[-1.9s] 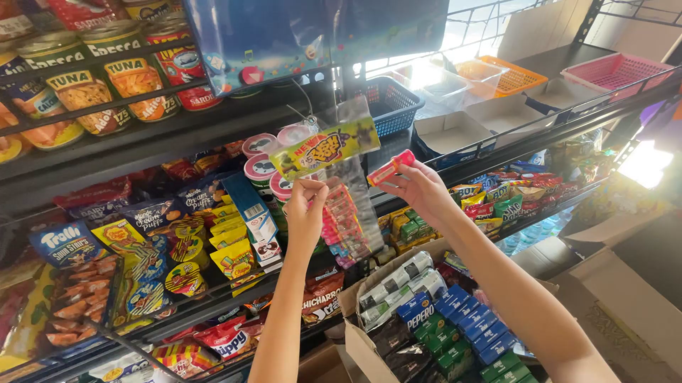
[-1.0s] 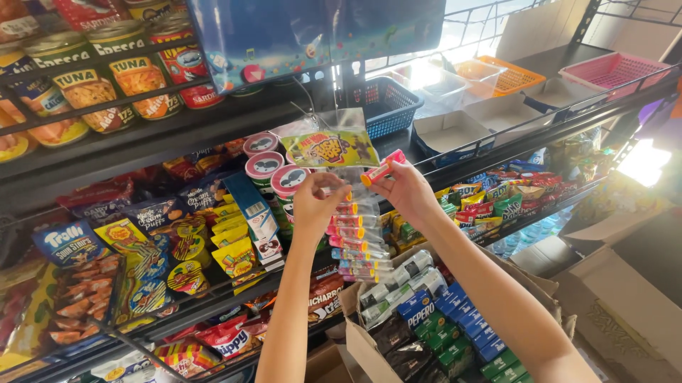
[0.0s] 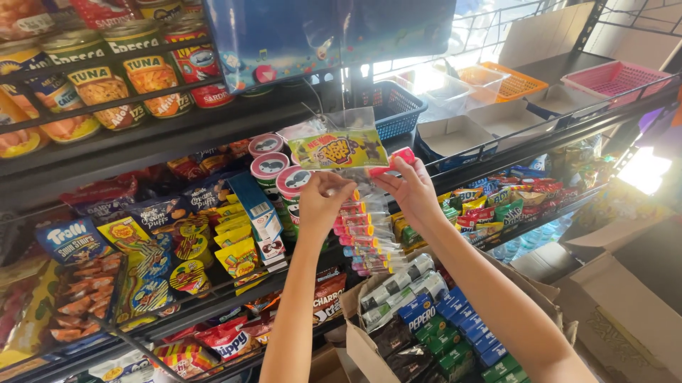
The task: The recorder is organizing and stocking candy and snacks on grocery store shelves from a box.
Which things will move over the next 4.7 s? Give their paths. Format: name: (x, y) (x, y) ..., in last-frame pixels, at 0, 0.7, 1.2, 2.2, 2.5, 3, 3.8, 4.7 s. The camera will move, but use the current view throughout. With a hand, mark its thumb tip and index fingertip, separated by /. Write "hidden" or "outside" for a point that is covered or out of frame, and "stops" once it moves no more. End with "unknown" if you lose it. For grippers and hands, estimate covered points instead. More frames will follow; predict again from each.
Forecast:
clear Push Pop display strip with yellow-green header: (352, 191) (344, 196) (343, 196) (346, 199) (346, 200) (341, 200) (339, 199) (335, 202)
pink Push Pop candy tube: (391, 163) (379, 175) (377, 175) (385, 175) (382, 178) (371, 199) (369, 185) (369, 180)
left hand: (353, 185)/(339, 181) (349, 183)/(331, 179) (346, 186)/(330, 181) (344, 189)/(331, 188) (344, 190)/(331, 188) (339, 188)/(328, 186) (335, 186)/(324, 186) (332, 190)/(320, 191)
right hand: (400, 160)/(397, 158) (391, 172)/(380, 166) (387, 166)/(374, 167) (383, 182)/(388, 162) (382, 189)/(387, 165) (375, 211)/(374, 195) (369, 194)/(372, 176) (375, 181)/(376, 172)

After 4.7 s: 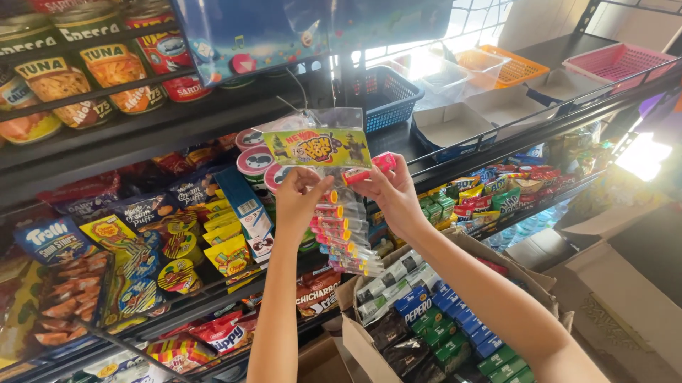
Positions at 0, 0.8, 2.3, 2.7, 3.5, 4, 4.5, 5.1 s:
clear Push Pop display strip with yellow-green header: (334, 193) (328, 187) (313, 183) (315, 184) (319, 197) stops
pink Push Pop candy tube: (370, 169) (364, 172) (351, 175) (350, 177) (348, 182) (347, 185) stops
left hand: (331, 180)/(317, 181) (344, 186)/(337, 192) (338, 191)/(332, 190) (333, 195)/(325, 191) (317, 190)/(306, 180) stops
right hand: (376, 170)/(377, 160) (368, 172)/(376, 167) (350, 178)/(340, 166) (349, 183)/(336, 170) (348, 184)/(338, 157) (334, 195)/(330, 181) (330, 191)/(329, 176) (336, 190)/(333, 174)

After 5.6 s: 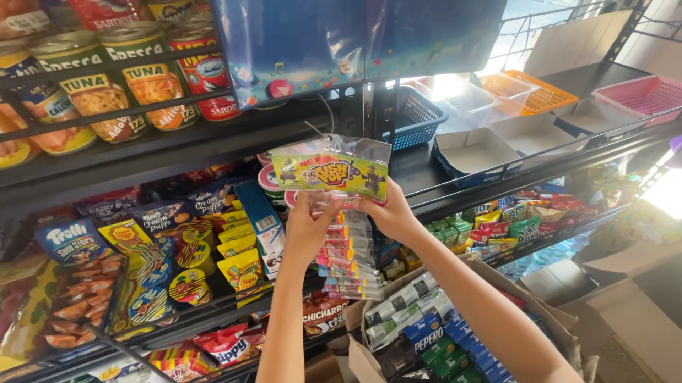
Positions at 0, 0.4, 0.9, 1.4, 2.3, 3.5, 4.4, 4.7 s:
clear Push Pop display strip with yellow-green header: (340, 214) (340, 213) (340, 211) (341, 212) (337, 212) (325, 223) (324, 227) (328, 220)
pink Push Pop candy tube: hidden hidden (327, 228) (325, 233) (313, 234) (296, 254) (268, 226) (270, 222)
left hand: (340, 203)/(325, 196) (324, 210)/(317, 201) (323, 238)/(317, 225) (315, 238)/(311, 235) (297, 239)/(297, 234) (279, 262)/(278, 254) (243, 229)/(252, 223) (259, 232)/(250, 222)
right hand: (357, 201)/(356, 180) (359, 200)/(358, 180) (359, 213)/(353, 205) (364, 213)/(357, 209) (362, 212)/(355, 209) (357, 237)/(358, 232) (346, 235)/(349, 232) (348, 232)/(351, 228)

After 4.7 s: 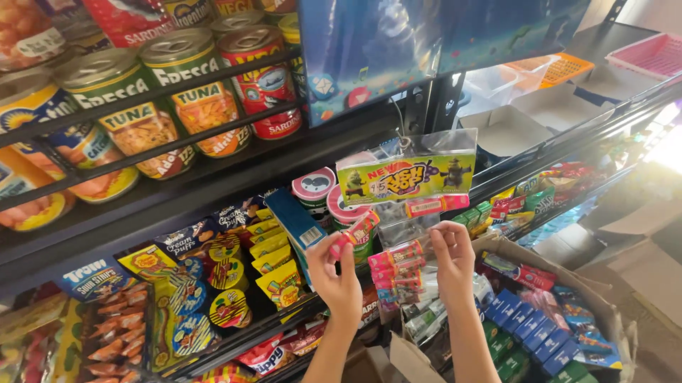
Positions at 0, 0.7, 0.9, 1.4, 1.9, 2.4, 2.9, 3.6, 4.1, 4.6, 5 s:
clear Push Pop display strip with yellow-green header: (408, 223) (414, 215) (415, 216) (419, 206) (402, 211) (403, 208) (399, 211) (396, 210) (395, 212) (398, 211) (402, 202)
pink Push Pop candy tube: (354, 234) (393, 221) (396, 212) (416, 198) (395, 210) (383, 206) (377, 206) stops
pink Push Pop candy tube: (396, 255) (396, 255) (396, 255) (396, 255) (396, 255) (396, 255) (396, 255) (382, 238) (365, 248) (346, 250) (350, 242)
left hand: (348, 247)/(336, 237) (380, 241)/(367, 228) (378, 228)/(369, 219) (391, 208)/(387, 195) (373, 231)/(358, 217) (360, 221)/(358, 207) (359, 220)/(360, 206) (373, 250)/(366, 236) (346, 259)/(346, 249) (331, 265)/(326, 252) (340, 253)/(332, 242)
right hand: (434, 234)/(436, 229) (439, 224)/(433, 216) (445, 225)/(448, 203) (443, 210)/(447, 187) (433, 216)/(444, 194) (452, 187)/(450, 166) (447, 185)/(443, 165) (418, 212)/(416, 208) (416, 211)/(413, 209) (422, 213)/(432, 204) (415, 214)/(428, 194)

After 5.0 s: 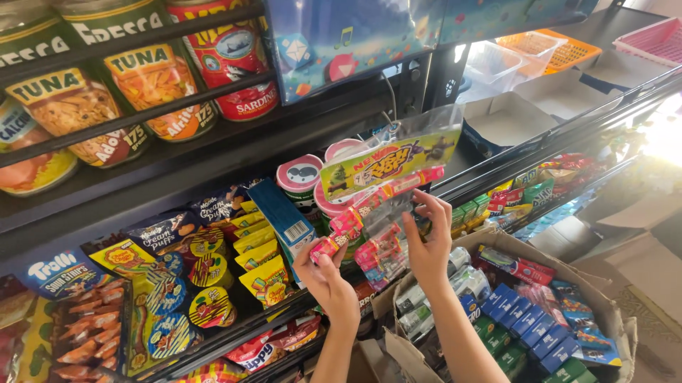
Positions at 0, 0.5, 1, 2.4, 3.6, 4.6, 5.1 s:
pink Push Pop candy tube: (335, 243) (341, 236) (347, 232) (365, 228) (375, 221) stops
pink Push Pop candy tube: (378, 245) (378, 245) (378, 245) (378, 245) (379, 242) (349, 262) (364, 275)
left hand: (322, 256)/(314, 243) (332, 251)/(323, 238) (327, 244)/(326, 232) (345, 243)/(339, 225) (376, 258)/(354, 231) (330, 276)/(331, 261) (365, 284)/(347, 272)
right hand: (404, 215)/(417, 194) (409, 208)/(408, 195) (408, 209)/(398, 212) (409, 210)/(401, 204) (412, 218)/(408, 203) (406, 216)/(400, 208) (415, 221)/(446, 194)

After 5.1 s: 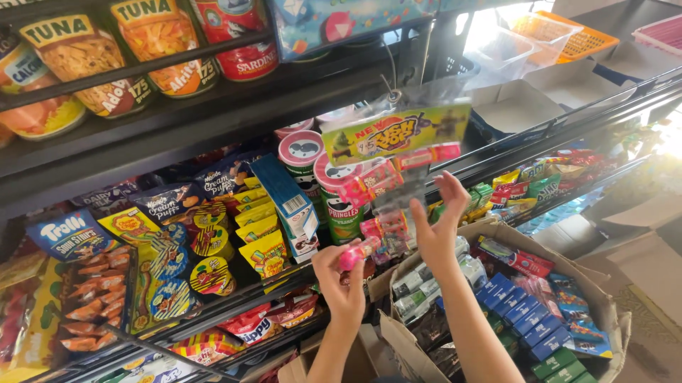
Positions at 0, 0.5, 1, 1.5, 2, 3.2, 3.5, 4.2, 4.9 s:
pink Push Pop candy tube: (360, 252) (411, 247) (456, 190) (452, 182) (452, 177) (433, 190) (425, 193) (421, 182) (421, 182)
pink Push Pop candy tube: (384, 223) (384, 223) (384, 223) (384, 223) (384, 223) (384, 223) (384, 223) (369, 227) (340, 249)
left hand: (361, 260)/(343, 247) (419, 264)/(393, 245) (368, 222)/(339, 204) (373, 213)/(384, 210) (372, 219)/(384, 219) (376, 222)/(387, 222) (371, 221)/(383, 219) (362, 242)/(356, 225) (323, 258)/(324, 249)
right hand: (414, 201)/(447, 175) (405, 259)/(411, 230) (464, 197)/(473, 175) (463, 185)/(464, 157) (455, 181)/(466, 154) (441, 194)/(460, 162) (417, 201)/(446, 167) (404, 221)/(407, 199) (413, 224)/(412, 218)

